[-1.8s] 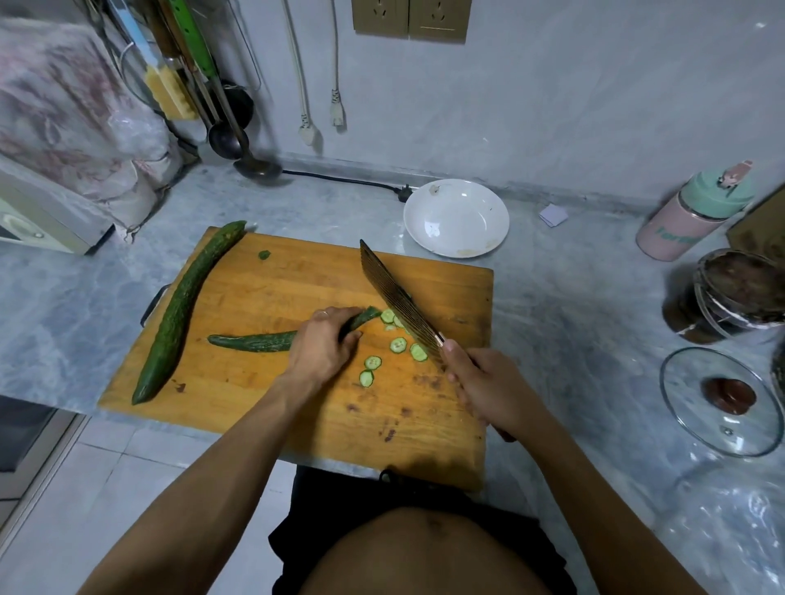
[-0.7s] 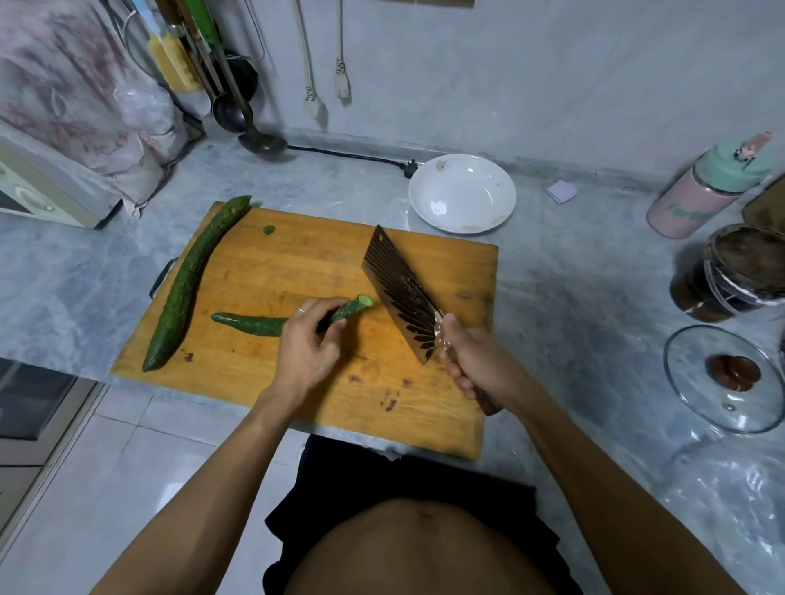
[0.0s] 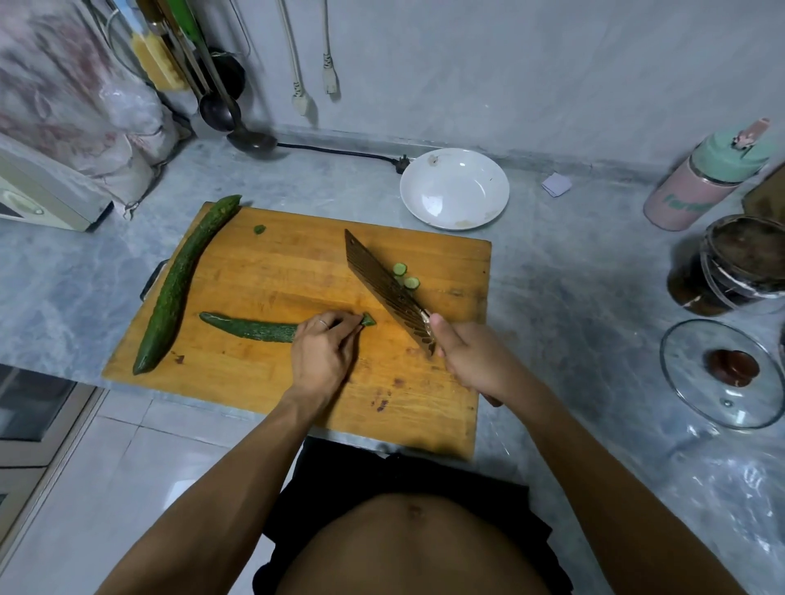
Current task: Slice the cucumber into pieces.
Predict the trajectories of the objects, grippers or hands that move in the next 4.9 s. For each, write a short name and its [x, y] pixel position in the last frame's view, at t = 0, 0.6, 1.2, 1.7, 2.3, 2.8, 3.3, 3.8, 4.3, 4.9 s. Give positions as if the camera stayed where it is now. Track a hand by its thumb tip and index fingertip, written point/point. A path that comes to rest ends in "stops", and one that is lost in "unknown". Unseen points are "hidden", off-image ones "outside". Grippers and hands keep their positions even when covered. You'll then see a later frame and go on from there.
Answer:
kitchen cleaver: [395, 297] [365, 311] [366, 309] [352, 305] [347, 311] [355, 308] [351, 305] [355, 304] [348, 308] [351, 310]
right hand: [432, 312]/[437, 361] [403, 338]/[425, 376] [405, 335]/[429, 373] [389, 330]/[409, 365] [389, 340]/[410, 376] [396, 339]/[416, 376] [380, 333]/[395, 373] [388, 339]/[393, 385] [370, 335]/[378, 380] [380, 346]/[389, 391]

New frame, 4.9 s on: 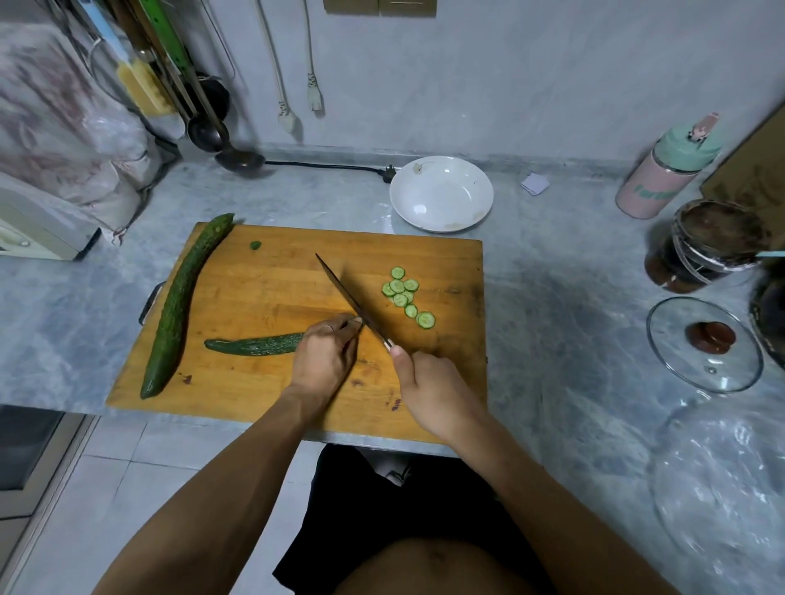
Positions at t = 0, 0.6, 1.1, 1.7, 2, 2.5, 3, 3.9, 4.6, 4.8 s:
kitchen cleaver: [362, 313] [359, 308] [353, 311] [374, 300] [388, 299] [353, 326] [353, 319] [353, 322] [354, 331] [349, 325]
slender cut cucumber: [287, 343] [285, 343] [283, 343] [285, 351] [290, 365] stops
left hand: [351, 335]/[357, 325] [347, 338]/[355, 324] [346, 339]/[355, 327] [344, 344]/[352, 329] [350, 345]/[354, 331] [348, 352]/[351, 340] stops
right hand: [394, 344]/[406, 387] [385, 335]/[393, 381] [380, 344]/[389, 387] [398, 328]/[400, 381] [415, 330]/[425, 382] [387, 356]/[402, 395] [383, 350]/[396, 386] [382, 354]/[395, 396] [388, 366]/[397, 405] [379, 355]/[390, 395]

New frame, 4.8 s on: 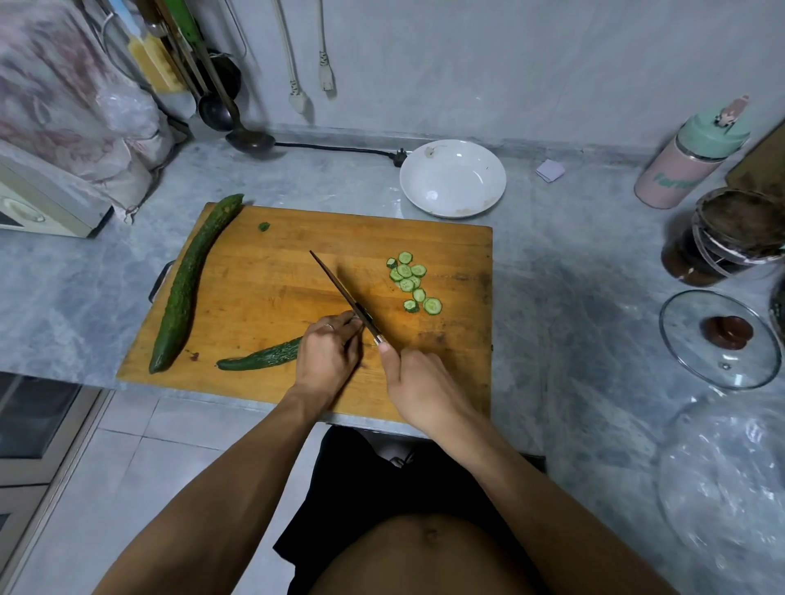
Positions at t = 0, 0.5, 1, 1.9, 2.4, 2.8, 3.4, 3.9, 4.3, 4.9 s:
kitchen cleaver: [355, 307] [357, 310] [352, 304] [357, 305] [350, 309] [352, 312] [345, 307] [344, 311] [336, 309] [344, 313]
slender cut cucumber: [292, 350] [289, 349] [290, 351] [288, 353] [288, 354] [285, 353] [283, 355] stops
right hand: [383, 338]/[393, 378] [388, 346]/[398, 386] [378, 336]/[388, 377] [384, 335]/[395, 379] [374, 338]/[386, 377] [384, 348]/[396, 392] [372, 340]/[382, 378] [375, 347]/[386, 388] [362, 343]/[372, 377] [375, 350]/[387, 393]

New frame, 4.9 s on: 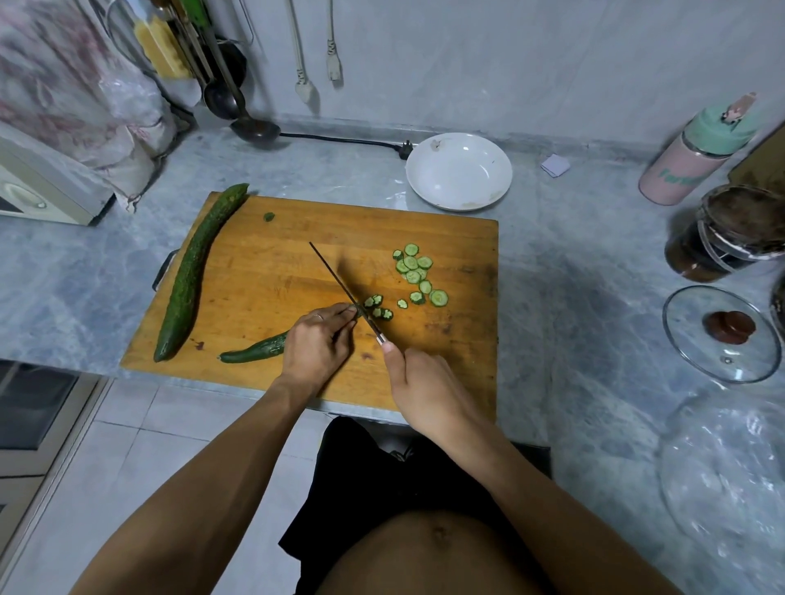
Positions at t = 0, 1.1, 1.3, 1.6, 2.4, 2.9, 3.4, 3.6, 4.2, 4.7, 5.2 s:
kitchen cleaver: [355, 302] [382, 288] [394, 286] [379, 293] [409, 320] [398, 305] [380, 295] [364, 308] [357, 315] [355, 306] [359, 308]
slender cut cucumber: [286, 343] [295, 353] [295, 360] [329, 351] [329, 351] [329, 351] [298, 363] [294, 365] stops
left hand: [346, 330]/[352, 319] [356, 321]/[356, 306] [355, 324]/[356, 308] [311, 298]/[327, 279] [381, 297]/[412, 302] [342, 284]/[365, 270] [356, 332]/[355, 325] stops
right hand: [385, 339]/[397, 382] [413, 306]/[421, 363] [422, 298]/[429, 353] [413, 326]/[446, 351] [418, 344]/[448, 344] [427, 333]/[453, 365] [413, 327]/[434, 374] [400, 342]/[422, 383] [395, 347]/[410, 385] [384, 335]/[394, 372] [396, 338]/[407, 379]

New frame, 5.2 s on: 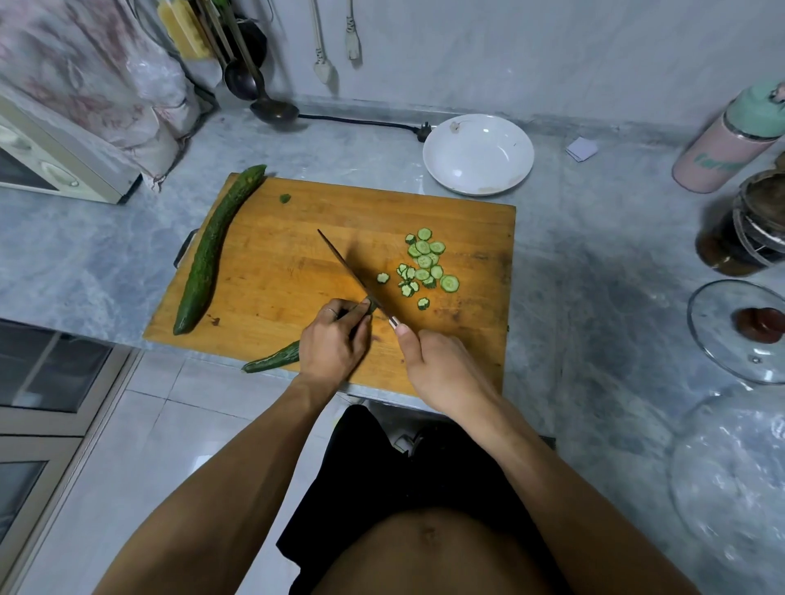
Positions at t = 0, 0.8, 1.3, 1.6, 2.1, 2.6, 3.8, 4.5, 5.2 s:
right hand: [401, 321]/[410, 363] [392, 319]/[403, 359] [400, 337]/[414, 375] [392, 327]/[406, 365] [406, 312]/[413, 358] [395, 335]/[409, 372] [390, 328]/[402, 367] [395, 327]/[409, 370] [386, 326]/[397, 365]

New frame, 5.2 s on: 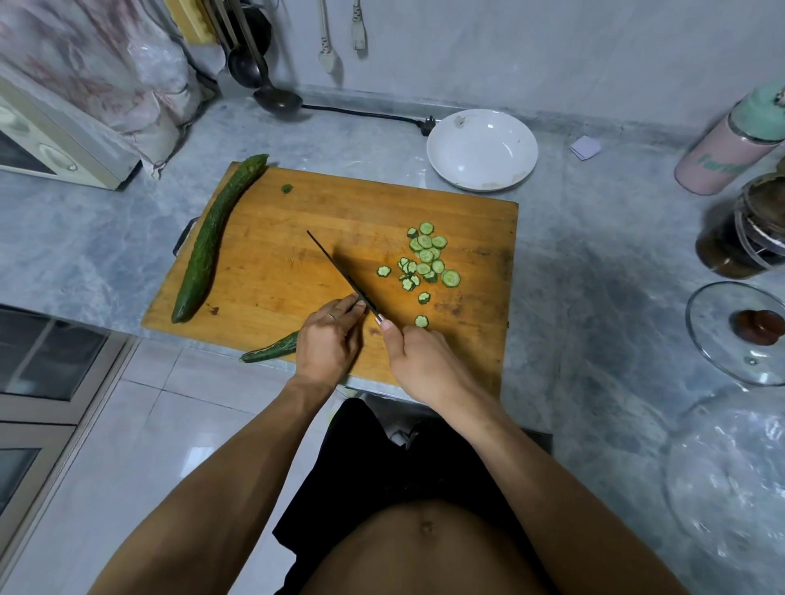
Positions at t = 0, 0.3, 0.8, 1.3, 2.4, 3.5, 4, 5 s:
kitchen cleaver: [355, 288] [355, 286] [353, 300] [340, 295] [344, 263] [319, 288] [319, 281] [315, 282]
slender cut cucumber: [298, 340] [295, 341] [297, 341] [284, 348] [270, 336] stops
left hand: [357, 317]/[361, 309] [352, 320]/[357, 308] [353, 322]/[360, 313] [339, 321]/[344, 311] [321, 313]/[329, 295] [324, 313]/[328, 306] stops
right hand: [386, 317]/[396, 356] [387, 317]/[396, 353] [392, 333]/[407, 373] [382, 323]/[402, 363] [374, 286]/[380, 336] [356, 317]/[378, 356] [354, 306]/[373, 345] [348, 309]/[368, 345]

